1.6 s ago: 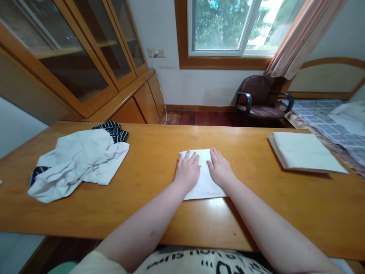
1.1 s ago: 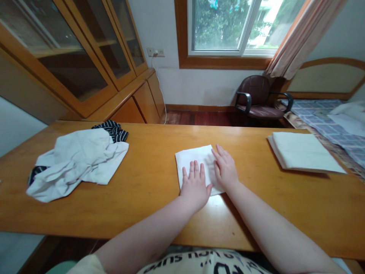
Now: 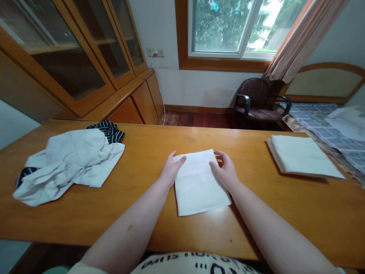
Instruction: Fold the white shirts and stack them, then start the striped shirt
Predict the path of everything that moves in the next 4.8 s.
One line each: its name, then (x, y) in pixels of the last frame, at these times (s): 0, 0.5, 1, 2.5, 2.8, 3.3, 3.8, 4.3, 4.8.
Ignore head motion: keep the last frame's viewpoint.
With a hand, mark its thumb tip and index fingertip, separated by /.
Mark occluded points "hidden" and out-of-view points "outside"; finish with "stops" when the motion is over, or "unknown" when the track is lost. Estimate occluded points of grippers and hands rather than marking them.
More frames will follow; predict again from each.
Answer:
folded white shirt: (200, 180) (201, 186) (203, 184) (196, 158) (204, 161) (203, 164) (264, 138) (314, 150) (311, 151)
left hand: (185, 156)/(177, 151) (191, 160)/(186, 157) (187, 156)/(188, 156) (172, 150)/(178, 148) (176, 148)/(188, 154) (191, 161)/(188, 150) (187, 155)/(189, 152) stops
right hand: (211, 161)/(215, 153) (211, 164)/(204, 162) (212, 162)/(209, 161) (222, 163)/(213, 154) (220, 160)/(214, 155) (215, 166)/(209, 159) (274, 143)/(266, 138) (323, 158)/(318, 148) (344, 152)/outside

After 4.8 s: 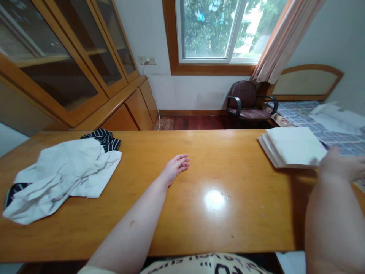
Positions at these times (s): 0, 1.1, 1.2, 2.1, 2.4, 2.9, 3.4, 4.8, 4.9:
white button-up shirt: (66, 174) (66, 174) (66, 174) (66, 174) (66, 174) (76, 169) (111, 151) (176, 162) (176, 162)
left hand: (186, 159)/(187, 157) (187, 159)/(188, 158) (188, 159)/(188, 158) (96, 150)/(94, 145) (103, 160)/(64, 154) (84, 162)/(75, 163) (119, 155)/(96, 152) (186, 190)/(194, 164) (185, 189)/(193, 163)
right hand: (324, 144)/outside (259, 134)/(264, 130) (235, 140)/(235, 146) (210, 153)/(214, 160) (210, 153)/(214, 160) (210, 153)/(214, 159) (210, 153)/(214, 159) (210, 155)/(212, 156) (210, 154)/(213, 155)

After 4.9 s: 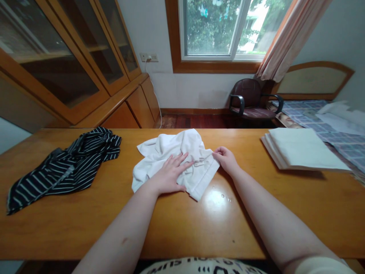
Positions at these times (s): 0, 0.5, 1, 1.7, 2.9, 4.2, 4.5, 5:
white button-up shirt: (176, 161) (175, 158) (181, 162) (182, 162) (182, 161) (182, 158) stops
left hand: (185, 189)/(193, 163) (179, 167)/(180, 151) (185, 167)/(189, 161) (164, 151)/(171, 150) (178, 166)/(178, 155) (173, 161)/(172, 151) (157, 157)/(163, 153) (183, 176)/(186, 164)
right hand: (212, 154)/(214, 155) (214, 156)/(210, 152) (204, 169)/(202, 150) (211, 152)/(213, 153) (209, 158)/(206, 156) (207, 169)/(211, 173) (214, 159)/(217, 165) (200, 180)/(194, 165)

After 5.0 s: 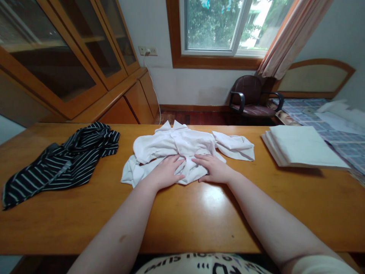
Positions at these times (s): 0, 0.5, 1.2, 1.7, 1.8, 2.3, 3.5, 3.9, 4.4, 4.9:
white button-up shirt: (182, 152) (181, 151) (182, 148) (181, 156) (181, 157) (185, 150) (191, 147) (190, 154) (192, 145) (191, 148)
left hand: (183, 172)/(186, 160) (170, 156)/(169, 159) (168, 161)/(168, 158) (175, 167)/(172, 176) (173, 163)/(172, 170) (172, 160)/(168, 146) (179, 157)/(173, 142) (177, 172)/(176, 155) (180, 152)/(178, 138) (175, 165)/(165, 149)
right hand: (200, 176)/(194, 161) (207, 161)/(205, 164) (217, 152)/(212, 148) (213, 150)/(212, 157) (215, 148)/(212, 154) (201, 165)/(203, 150) (209, 152)/(209, 153) (209, 156)/(210, 154) (214, 151)/(214, 151) (210, 154)/(212, 158)

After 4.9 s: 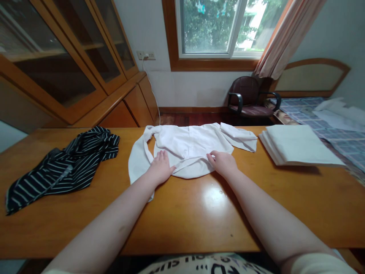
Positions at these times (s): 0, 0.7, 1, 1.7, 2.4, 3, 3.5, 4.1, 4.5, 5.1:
white button-up shirt: (189, 150) (188, 152) (187, 155) (186, 157) (187, 160) (189, 163) stops
left hand: (174, 166)/(165, 151) (172, 171)/(167, 158) (169, 168)/(161, 174) (170, 181)/(167, 156) unknown
right hand: (208, 155)/(211, 158) (209, 155)/(213, 160) (209, 155)/(213, 160) (212, 155)/(216, 163) (223, 160)/(222, 157) (220, 173)/(218, 152) (216, 169)/(211, 155) (208, 170)/(207, 170) (208, 188)/(204, 184) (217, 180)/(221, 184)

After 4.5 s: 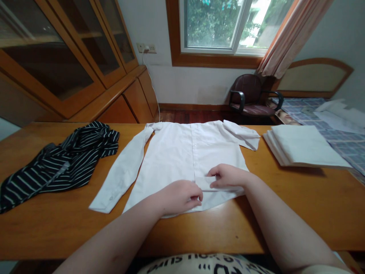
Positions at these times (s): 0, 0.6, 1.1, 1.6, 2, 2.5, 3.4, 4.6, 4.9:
white button-up shirt: (192, 162) (193, 164) (192, 164) (193, 166) (193, 166) (194, 168) (195, 179) (193, 188) (193, 188)
left hand: (199, 204)/(202, 203) (196, 204)/(200, 199) (198, 218)/(200, 203) (200, 211)/(199, 215) (200, 197)/(205, 176) (198, 207)/(204, 181) (200, 165)/(201, 150) (197, 189)/(199, 169) (180, 180)/(182, 167)
right hand: (212, 188)/(208, 183) (223, 181)/(226, 184) (247, 184)/(254, 190) (253, 189)/(258, 189) (226, 160)/(228, 150) (205, 152)/(208, 140) unknown

